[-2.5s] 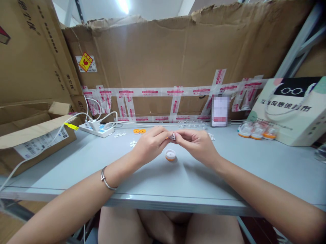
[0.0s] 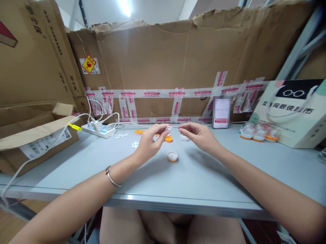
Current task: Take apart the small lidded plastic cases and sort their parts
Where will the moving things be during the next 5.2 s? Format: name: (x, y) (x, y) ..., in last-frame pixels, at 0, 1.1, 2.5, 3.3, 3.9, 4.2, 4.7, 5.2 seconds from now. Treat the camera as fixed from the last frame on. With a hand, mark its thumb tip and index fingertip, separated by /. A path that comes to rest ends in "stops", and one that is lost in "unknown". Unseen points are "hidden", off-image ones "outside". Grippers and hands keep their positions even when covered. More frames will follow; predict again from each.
white plastic lens holder: (169, 128) (174, 133) (175, 138) (174, 139) (173, 139) (168, 131) (168, 132) (174, 134)
small white basket cap: hidden hidden hidden hidden (175, 139) (192, 127) (189, 134) hidden
left hand: (168, 132)/(171, 127) (177, 138)/(176, 133) (171, 141)/(172, 140) (172, 139)/(172, 140) (172, 140)/(173, 139) (167, 132)/(168, 132) (166, 134)/(168, 132) (172, 137)/(170, 129)
right hand: (179, 131)/(178, 130) (177, 137)/(170, 134) (176, 137)/(173, 137) (176, 139)/(172, 139) (174, 138)/(173, 139) (190, 127)/(192, 128) (188, 133)/(189, 134) (172, 137)/(171, 135)

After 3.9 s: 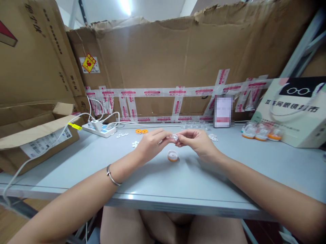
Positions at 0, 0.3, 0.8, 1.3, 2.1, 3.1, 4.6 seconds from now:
white plastic lens holder: (174, 138) (168, 130) (168, 131) (175, 133) (212, 136) hidden hidden
small white basket cap: (176, 138) (193, 126) (190, 133) hidden hidden hidden hidden
left hand: (173, 139)/(174, 139) (167, 132)/(168, 131) (167, 134)/(169, 131) (173, 137)/(171, 129) (173, 139)/(173, 138) (177, 166)/(172, 157) (173, 161)/(173, 156)
right hand: (174, 137)/(173, 139) (191, 126)/(193, 127) (190, 132)/(190, 133) (173, 137)/(171, 134) (208, 136)/(214, 135) (176, 165)/(175, 157) (173, 163)/(174, 156)

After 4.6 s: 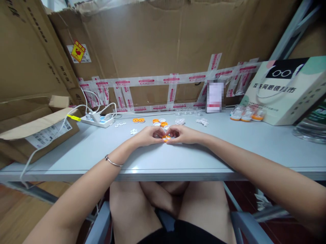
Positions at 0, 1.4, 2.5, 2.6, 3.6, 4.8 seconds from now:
left hand: (166, 141)/(166, 138) (132, 127)/(134, 129) (165, 137)/(167, 140) (166, 138)/(168, 140) (165, 138)/(163, 140) (153, 131)/(154, 132)

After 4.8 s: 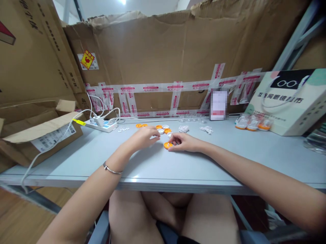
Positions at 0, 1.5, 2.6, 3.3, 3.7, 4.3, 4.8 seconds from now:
round white and orange case base: (168, 146) (169, 145) (167, 146) (167, 146) (169, 140) (171, 136) (172, 136)
orange ring cover: (168, 145) (169, 145) (167, 145) (167, 145) (169, 139) (136, 130) (138, 131)
left hand: (157, 138)/(158, 138) (168, 144)/(164, 144) (118, 133)/(118, 135) (122, 132)/(122, 134) (166, 142)/(168, 141) (134, 130)/(135, 131) (136, 128)/(138, 130)
right hand: (168, 151)/(170, 146) (168, 150)/(172, 147) (169, 150)/(168, 146) (169, 150)/(168, 145) (169, 145)/(168, 139) (171, 133)/(170, 131) (172, 133)/(171, 133)

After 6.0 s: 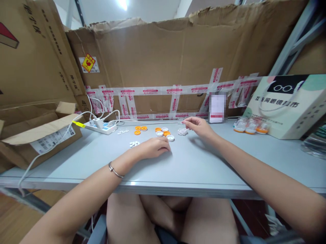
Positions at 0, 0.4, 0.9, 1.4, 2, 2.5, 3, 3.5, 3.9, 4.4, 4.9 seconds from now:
small white gear disc: (167, 148) (135, 120) (124, 131) hidden hidden hidden hidden hidden hidden hidden hidden
clear and orange case base: (239, 129) (239, 129) hidden hidden (211, 144) (191, 148) (187, 149) (169, 144) (169, 145) stops
clear domed case lid: hidden hidden hidden hidden (211, 138) (191, 143) (187, 143) (169, 139) stops
left hand: (168, 150)/(171, 153) (134, 125)/(137, 123) (120, 133)/(125, 130) (118, 135)/(122, 132) (120, 135)/(122, 132) (122, 133)/(122, 131) (130, 124)/(129, 125) (172, 155)/(165, 148) (171, 153)/(166, 149) stops
right hand: (182, 122)/(183, 124) (221, 107)/(219, 107) (234, 125)/(236, 119) unknown

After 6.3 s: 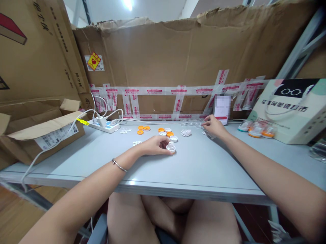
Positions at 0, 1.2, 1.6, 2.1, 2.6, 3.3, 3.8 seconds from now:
white lens holder with basket caps: (171, 145) (176, 129) (184, 122) (175, 119) (175, 130) (177, 133) (175, 124)
left hand: (174, 155)/(171, 148) (175, 155)/(172, 149) (176, 133)/(178, 127) (177, 123)/(177, 118) (173, 131)/(177, 130) (175, 135)/(177, 135) (176, 129)/(171, 126)
right hand: (205, 127)/(204, 121) (175, 130)/(172, 128) (183, 124)/(184, 115) (177, 121)/(180, 119) (177, 128)/(171, 128) (176, 129)/(175, 132) (176, 123)/(176, 126)

